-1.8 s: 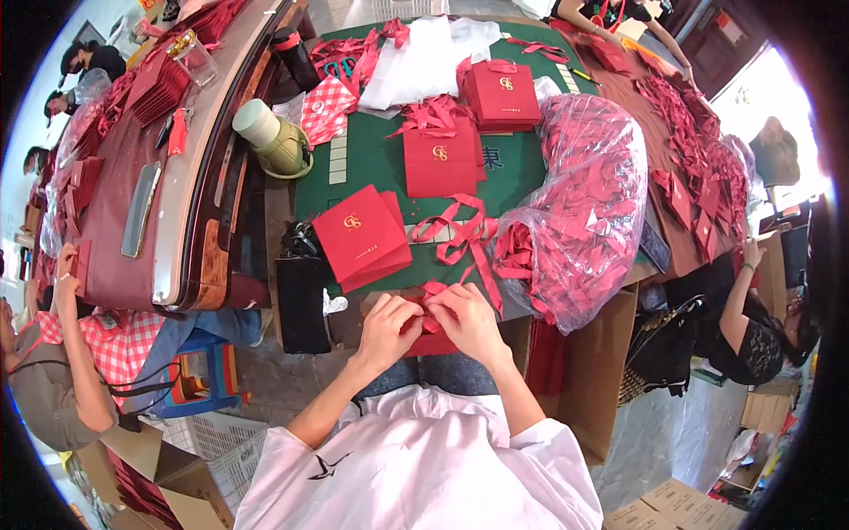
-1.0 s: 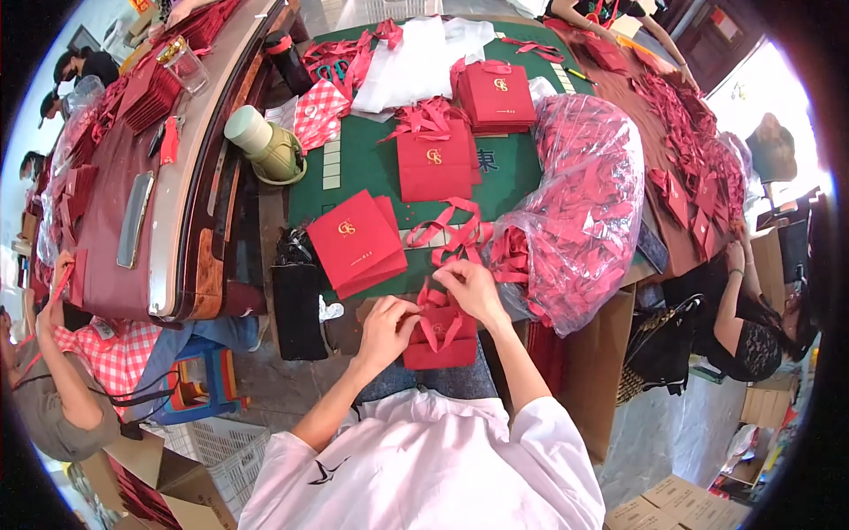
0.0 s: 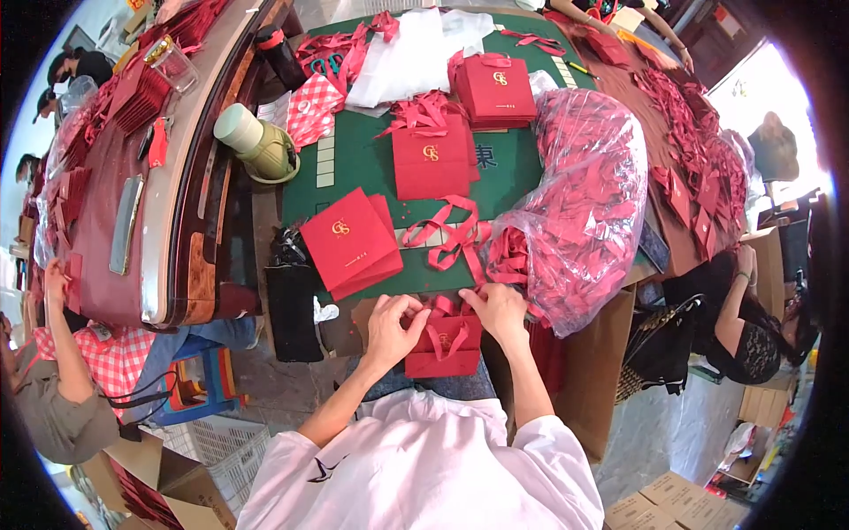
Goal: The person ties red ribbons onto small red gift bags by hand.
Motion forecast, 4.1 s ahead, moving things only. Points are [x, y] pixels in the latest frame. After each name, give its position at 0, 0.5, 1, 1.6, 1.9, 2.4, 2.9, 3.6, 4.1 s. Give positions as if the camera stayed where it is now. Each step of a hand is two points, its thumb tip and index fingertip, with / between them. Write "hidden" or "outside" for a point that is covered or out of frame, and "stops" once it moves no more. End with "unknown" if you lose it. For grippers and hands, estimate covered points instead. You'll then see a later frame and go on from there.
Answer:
red gift bag with gold logo: [442, 347] [443, 349] [446, 351] [446, 351] [443, 337] [442, 354] [403, 288] [433, 160] [429, 164]
red ribbon: [444, 339] [443, 332] [449, 336] [450, 335] [445, 325] [472, 295] [396, 232] [432, 121] [425, 126]
left hand: [426, 311]/[418, 310] [438, 312]/[431, 313] [439, 313]/[435, 310] [438, 311]/[436, 308] [417, 307]/[404, 288] [431, 363]/[420, 323] [385, 287]/[377, 253] [416, 178]/[391, 150] [360, 214]/[348, 188]
right hand: [469, 294]/[484, 301] [451, 307]/[451, 299] [448, 308]/[447, 305] [447, 306]/[446, 302] [463, 293]/[460, 299] [480, 259]/[475, 263] [465, 271]/[467, 256] [473, 312]/[470, 304] [488, 313]/[480, 300]

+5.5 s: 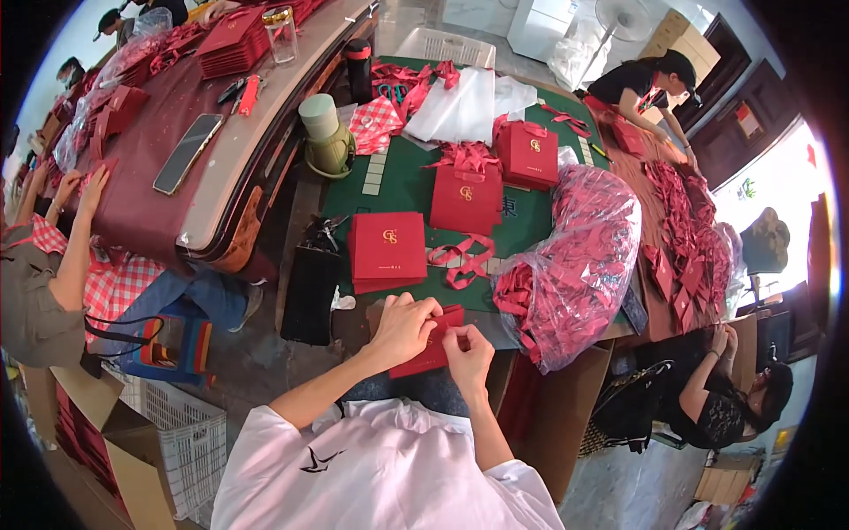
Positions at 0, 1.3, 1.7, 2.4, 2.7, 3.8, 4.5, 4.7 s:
red gift bag with gold logo: [427, 344] [439, 341] [410, 327] [437, 351] [435, 338] [434, 324] stops
red ribbon: [444, 331] [454, 350] [452, 353] [458, 331] [462, 334] [474, 319] stops
left hand: [432, 325]/[435, 316] [440, 327]/[446, 322] [450, 337]/[456, 330] [446, 333]/[445, 327] [447, 310]/[446, 305] [444, 360]/[443, 343] [446, 372]/[450, 363] [445, 371]/[448, 366]
right hand: [449, 331]/[451, 331] [463, 326]/[465, 319] [461, 329]/[459, 325] [482, 310]/[474, 306] [466, 363]/[466, 351] [477, 324]/[475, 327] [486, 324]/[483, 327] [485, 324]/[482, 326]

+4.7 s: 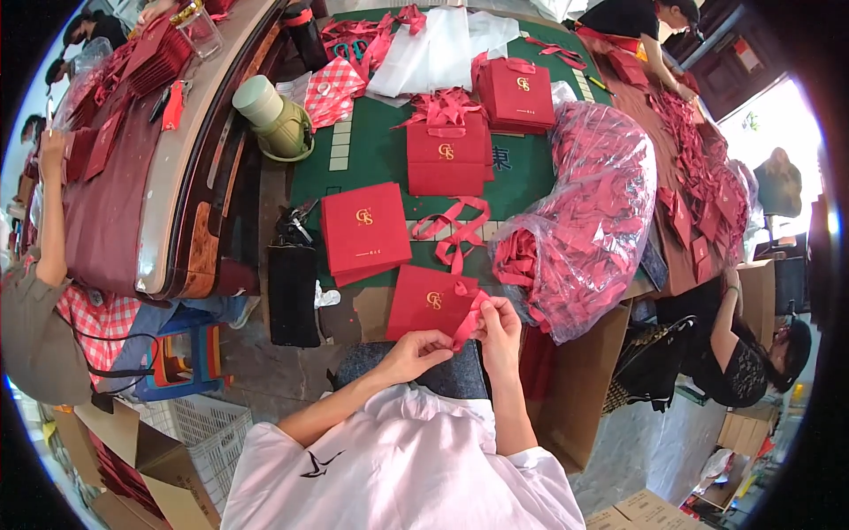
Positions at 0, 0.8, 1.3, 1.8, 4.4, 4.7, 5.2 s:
red gift bag with gold logo: [431, 305] [435, 305] [443, 318] [441, 321] [441, 333] stops
red ribbon: [470, 321] [460, 297] [471, 295] [465, 296] [441, 330] [445, 322] [450, 328]
left hand: [449, 355]/[453, 348] [415, 325]/[415, 311] [414, 330]/[403, 299] [422, 310]/[421, 286] [434, 316]/[433, 313] [436, 314]/[432, 308] [436, 289]/[426, 281]
right hand: [488, 301]/[485, 303] [432, 328]/[435, 317] [442, 309]/[446, 301] [442, 306]/[446, 304] [440, 300]/[435, 301] [460, 266]/[457, 262] [460, 283]/[472, 285]

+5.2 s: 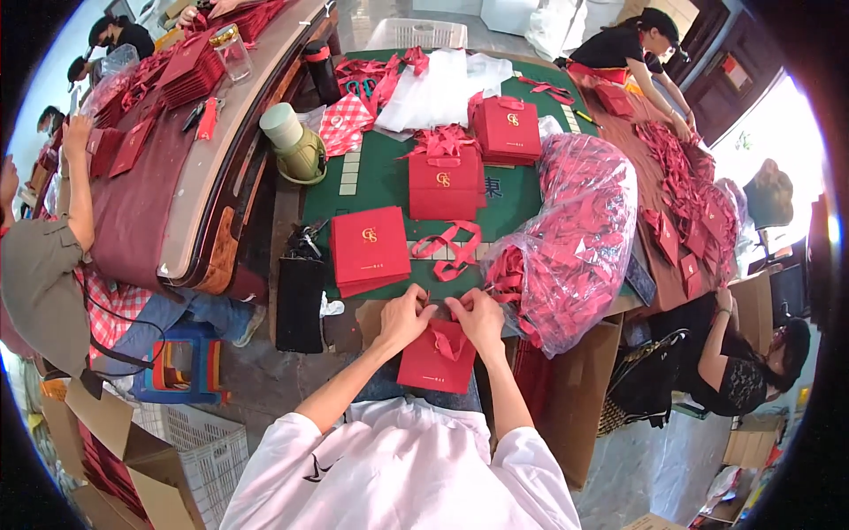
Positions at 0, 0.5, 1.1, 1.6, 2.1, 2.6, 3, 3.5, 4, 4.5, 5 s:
red gift bag with gold logo: [438, 355] [437, 354] [442, 359] [446, 355] [441, 356] [428, 338] [421, 334] [423, 334] [421, 336] [429, 341] [431, 340]
red ribbon: [446, 343] [447, 345] [451, 340] [477, 298] [462, 300] [428, 298] [414, 279] stops
red ribbon: [456, 261] [456, 261] [456, 261] [456, 261] [456, 261] [456, 261] [456, 261] [459, 264] [474, 261] [470, 278] [469, 281]
left hand: [433, 306]/[423, 299] [447, 310]/[442, 307] [453, 319]/[453, 316] [440, 358]/[444, 329] [434, 359]/[436, 327] [440, 352]/[432, 314] [441, 352]/[434, 313] [410, 319]/[411, 305] [432, 286]/[440, 275] [428, 327]/[429, 306] [429, 326]/[432, 311]
right hand: [455, 301]/[466, 303] [456, 306]/[454, 302] [460, 303]/[456, 306] [492, 268]/[485, 270] [483, 273]/[486, 269] [433, 318]/[443, 298] [456, 298]/[458, 294] [464, 274]/[471, 276] [485, 301]/[488, 297] [445, 325]/[450, 321] [443, 325]/[448, 326]

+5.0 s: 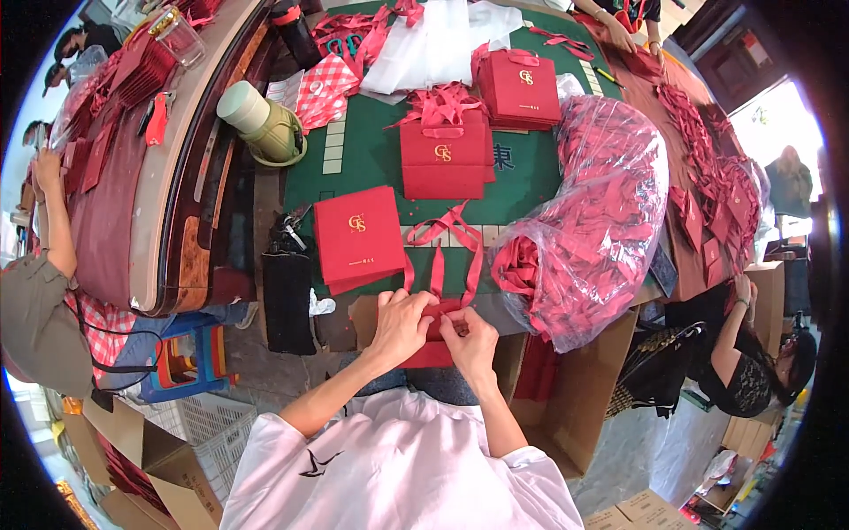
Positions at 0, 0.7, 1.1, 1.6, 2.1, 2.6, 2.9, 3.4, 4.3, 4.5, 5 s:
red ribbon: [409, 273] [409, 279] [411, 282] [422, 280] [414, 279] [414, 273] [413, 273] [413, 273] [417, 277] [417, 280] [426, 285]
red ribbon: [474, 273] [472, 276] [473, 276] [471, 273] [459, 321] [469, 324] [461, 330] [459, 316] [431, 309] [429, 309] [431, 317]
left hand: [429, 319]/[432, 303] [430, 319]/[436, 307] [435, 323]/[439, 313] [447, 330]/[449, 324] [442, 312]/[436, 306] [450, 310]/[445, 296] [455, 348]/[456, 336] [428, 346]/[431, 338] [409, 310]/[410, 291] [412, 313]/[412, 302] [416, 312]/[417, 308]
right hand: [445, 318]/[450, 319] [444, 318]/[450, 315] [456, 314]/[457, 307] [454, 306]/[453, 306] [473, 333]/[478, 330] [468, 320]/[472, 324] [471, 304]/[474, 309] [457, 339]/[471, 318] [427, 310]/[434, 308] [429, 310]/[434, 310] [430, 316]/[437, 316]

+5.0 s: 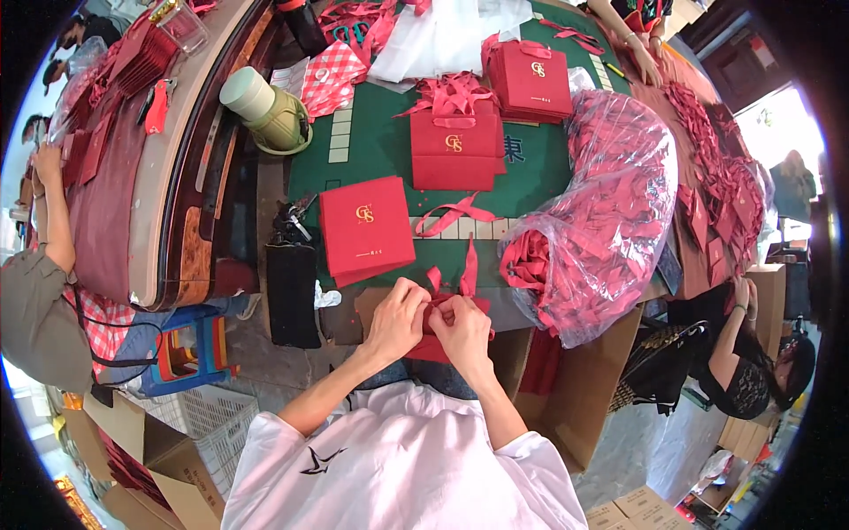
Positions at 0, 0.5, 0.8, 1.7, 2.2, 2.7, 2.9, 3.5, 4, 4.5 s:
red gift bag with gold logo: [438, 329] [441, 327] [447, 338] [449, 342] [450, 346] [448, 345] [449, 345] [458, 325] [454, 351] [443, 253]
red ribbon: [435, 278] [440, 278] [447, 285] [448, 286] [454, 287] [457, 277] [455, 276] [466, 277] [497, 291] [428, 190]
red ribbon: [439, 310] [437, 314] [448, 330] [456, 337] [458, 340] [458, 336] [458, 335] [459, 325] [479, 289] [459, 206]
left hand: [423, 305]/[425, 301] [426, 308]/[429, 302] [435, 316]/[432, 309] [439, 315]/[436, 310] [452, 311]/[450, 300] [458, 295]/[454, 291] [460, 298]/[456, 294] [446, 302]/[441, 273] [443, 348]/[437, 314] [426, 253]/[410, 212]
right hand: [438, 309]/[444, 309] [438, 308]/[444, 305] [451, 304]/[455, 301] [462, 275]/[461, 280] [470, 290]/[483, 294] [471, 294]/[472, 289] [470, 292]/[469, 289] [488, 288]/[488, 287] [514, 250]/[512, 253] [501, 291]/[505, 282]

